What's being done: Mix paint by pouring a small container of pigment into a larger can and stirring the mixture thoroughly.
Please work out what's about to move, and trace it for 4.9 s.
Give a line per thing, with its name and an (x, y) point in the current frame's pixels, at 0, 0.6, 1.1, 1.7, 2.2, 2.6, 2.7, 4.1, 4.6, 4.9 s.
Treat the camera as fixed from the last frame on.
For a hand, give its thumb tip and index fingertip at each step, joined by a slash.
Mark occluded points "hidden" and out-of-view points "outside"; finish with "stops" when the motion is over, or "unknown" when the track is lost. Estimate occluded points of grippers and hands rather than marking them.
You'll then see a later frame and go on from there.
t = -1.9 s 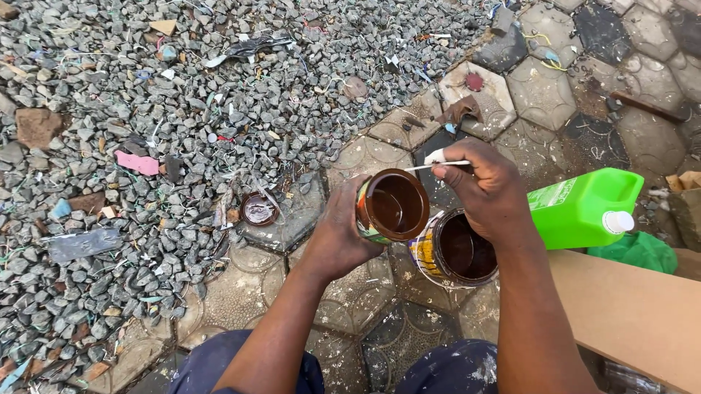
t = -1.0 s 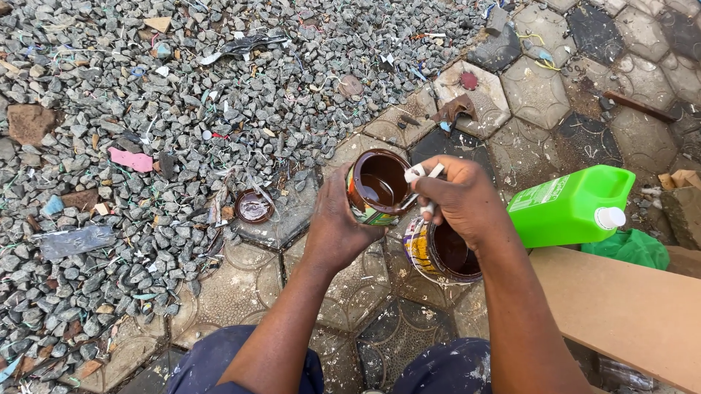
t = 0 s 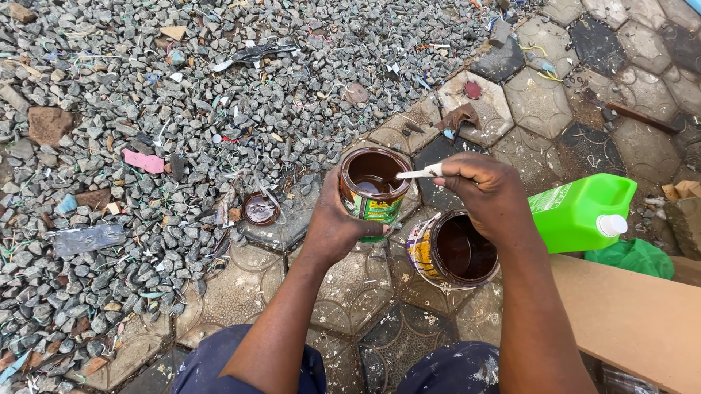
small green-labelled paint tin: (373, 190) (367, 180) (357, 172) (382, 184) (394, 190) (407, 208) (405, 210) (387, 198) (386, 200) (381, 193)
thin metal blade: (418, 174) (405, 155) (416, 170) (432, 166) (433, 164) (406, 183) (406, 194) (428, 204) (386, 204) (404, 200)
left hand: (392, 225)/(358, 166) (390, 215)/(348, 163) (383, 209)/(333, 151) (387, 216)/(356, 156) (397, 224)/(370, 160) (396, 246)/(387, 172) (392, 247)/(385, 171) (382, 233)/(367, 165) (377, 241)/(363, 168) (374, 232)/(351, 165)
right hand: (436, 172)/(435, 166) (417, 170)/(414, 167) (416, 176)/(413, 185) (439, 167)/(434, 167) (442, 168)/(435, 167) (427, 171)/(415, 169) (425, 177)/(409, 177) (443, 193)/(429, 196) (408, 202)/(399, 206) (423, 197)/(416, 207)

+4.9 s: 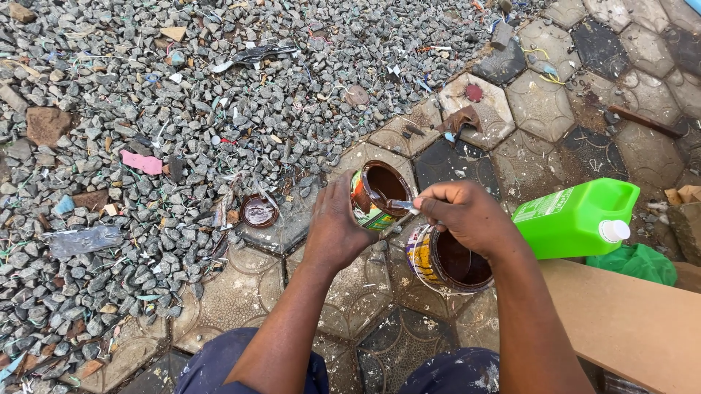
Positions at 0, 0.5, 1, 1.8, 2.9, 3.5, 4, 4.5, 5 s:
small green-labelled paint tin: (379, 197) (372, 194) (368, 191) (374, 192) (369, 184) (388, 203) (380, 195) (388, 201) (393, 209)
thin metal blade: (403, 205) (407, 194) (415, 192) (393, 201) (419, 190) (425, 176) (414, 214) (411, 177) (422, 178)
left hand: (372, 238)/(349, 169) (375, 235)/(340, 169) (371, 231)/(333, 166) (375, 234)/(342, 165) (370, 219)/(342, 158) (384, 241)/(369, 169) (378, 235)/(358, 165) (378, 240)/(366, 170) (383, 252)/(375, 178)
right hand: (422, 202)/(415, 211) (422, 195)/(412, 186) (436, 182)/(427, 175) (414, 197)/(398, 191) (441, 193)/(441, 191) (449, 169)/(444, 162) (442, 204)/(425, 201) (436, 187)/(429, 181) (448, 176)/(439, 175)

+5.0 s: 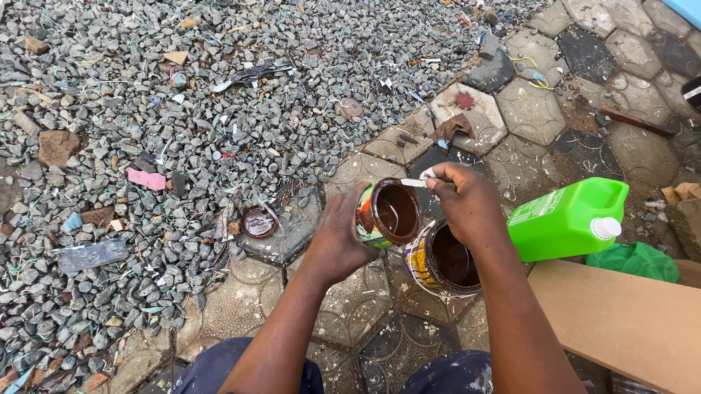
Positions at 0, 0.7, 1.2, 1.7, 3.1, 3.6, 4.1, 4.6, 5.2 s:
small green-labelled paint tin: (386, 213) (374, 208) (367, 199) (374, 233) (475, 349) stops
thin metal blade: (414, 183) (402, 206) (402, 203) (416, 248) (370, 267) stops
round brown tin lid: (259, 222) (259, 222) (259, 222) (259, 222) (259, 222) (259, 222) (319, 217) (359, 228) (361, 275)
left hand: (374, 253)/(365, 183) (375, 245)/(354, 184) (372, 235)/(348, 175) (385, 266)/(366, 218) (336, 257)/(331, 264) (237, 249)/(245, 247) (310, 223)/(309, 228) (349, 229)/(346, 229) (345, 274)/(351, 277)
right hand: (435, 178)/(426, 178) (423, 189)/(415, 191) (423, 193)/(421, 190) (444, 249)/(439, 243) (375, 327)/(368, 302) (328, 275)/(327, 260) (354, 227)/(358, 222) (377, 227)/(378, 226) (395, 271)/(403, 286)

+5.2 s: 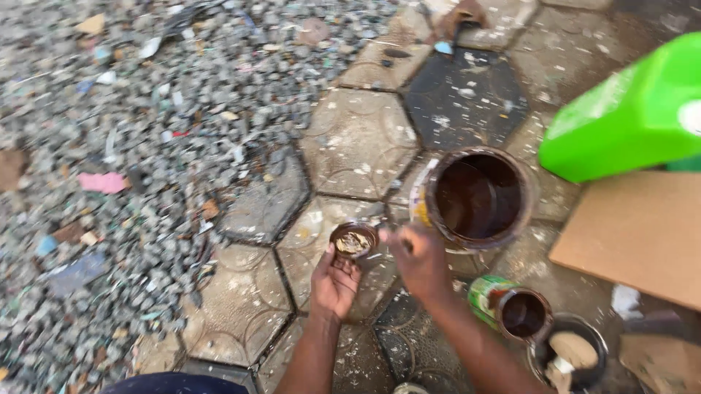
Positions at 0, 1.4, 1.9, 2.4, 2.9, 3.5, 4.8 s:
small green-labelled paint tin: (510, 306) (494, 296) (503, 301) stops
round brown tin lid: (354, 241) (511, 303) (514, 310) stops
bright green plastic jug: (624, 115) (624, 115) (624, 115) (624, 115) (624, 115) (624, 115) (572, 129)
white screw cap: (691, 116) (691, 116) (691, 116) (691, 116) (691, 116) (691, 116) (622, 78)
left hand: (333, 244)/(342, 246) (451, 283)/(460, 302) (455, 270)/(480, 284) unknown
right hand: (383, 236)/(399, 251) (482, 310)/(540, 278) (533, 320)/(576, 280) outside outside outside (653, 111)/(684, 104)

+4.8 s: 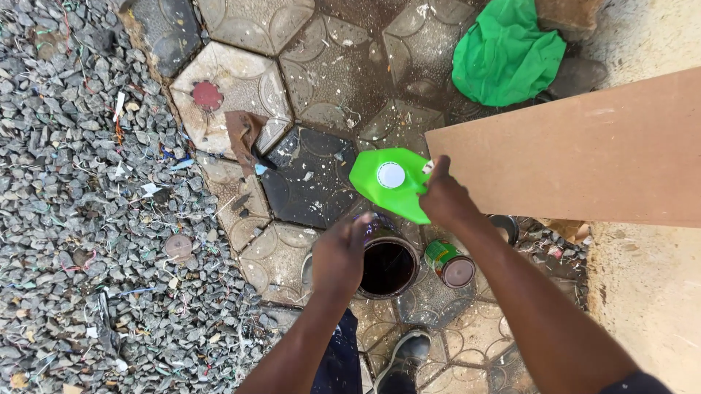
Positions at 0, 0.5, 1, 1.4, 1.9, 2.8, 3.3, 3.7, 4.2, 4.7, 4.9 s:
white screw cap: (391, 175) (386, 178) (389, 183) (384, 182) (388, 178) hidden hidden hidden hidden (351, 204) (334, 207)
white plastic seal ring: hidden hidden hidden hidden hidden hidden (384, 178) (384, 178) (385, 180) (351, 187) (336, 167)
left hand: (362, 224)/(365, 229) (383, 194)/(388, 188) (393, 191)/(373, 183) (398, 175)/(386, 198) (400, 206)/(395, 182) (392, 168)/(373, 180) (383, 174)/(366, 171) (383, 181)/(370, 183) (381, 179)/(371, 171) (355, 186)/(348, 185) (334, 180)/(329, 187)
right hand: (422, 196)/(433, 168) (403, 202)/(418, 188) (403, 201)/(416, 183) (400, 202)/(414, 183) (403, 198)/(416, 180) (403, 201)/(418, 179) (405, 201)/(418, 177) (403, 202)/(418, 178) stops

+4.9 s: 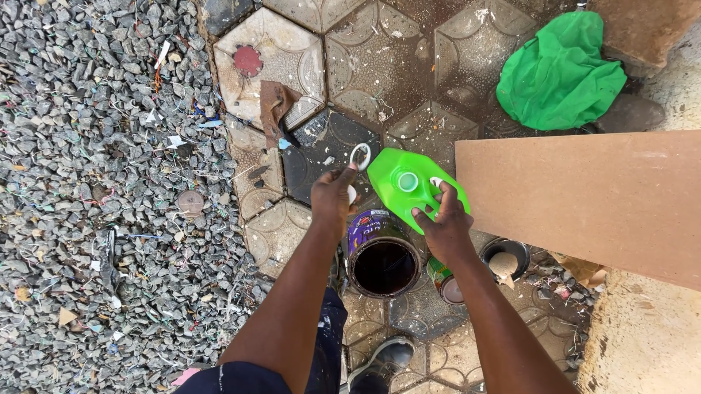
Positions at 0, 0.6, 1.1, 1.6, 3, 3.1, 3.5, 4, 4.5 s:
bright green plastic jug: (416, 189) (415, 188) (425, 188) (423, 186) (433, 189) (432, 190) (425, 190) (422, 187) (428, 193)
white screw cap: (350, 195) (344, 192) (378, 140) stops
white plastic seal ring: (360, 156) (300, 117) stops
left hand: (356, 168)/(349, 175) (342, 190)/(336, 188) (404, 179)/(403, 174) (398, 185)/(396, 177) (412, 184)/(408, 170) (411, 183)/(409, 171) (400, 186)/(399, 180) (422, 179)/(411, 182) (396, 195)/(402, 191)
right hand: (417, 208)/(441, 184) (411, 211)/(440, 183) (414, 210)/(448, 182) (401, 208)/(435, 173) (402, 211)/(430, 172) (402, 211)/(430, 172) (403, 209)/(431, 172) (407, 204)/(430, 172) (398, 217)/(431, 171)

